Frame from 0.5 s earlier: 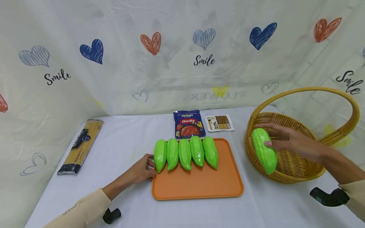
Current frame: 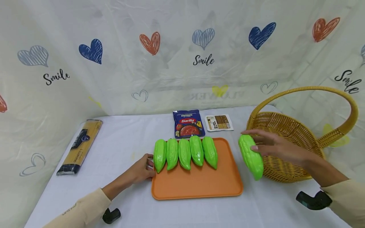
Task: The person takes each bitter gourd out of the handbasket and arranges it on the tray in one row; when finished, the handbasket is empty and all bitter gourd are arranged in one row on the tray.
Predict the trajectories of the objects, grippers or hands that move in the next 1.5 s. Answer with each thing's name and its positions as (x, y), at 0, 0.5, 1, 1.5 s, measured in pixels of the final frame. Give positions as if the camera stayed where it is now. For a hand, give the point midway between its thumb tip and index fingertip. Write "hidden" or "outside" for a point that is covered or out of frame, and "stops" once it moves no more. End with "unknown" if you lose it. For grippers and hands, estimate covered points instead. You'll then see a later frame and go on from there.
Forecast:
green bitter gourd: (251, 156) (233, 155) (226, 155) hidden
right hand: (253, 141) (236, 143) (226, 143) unknown

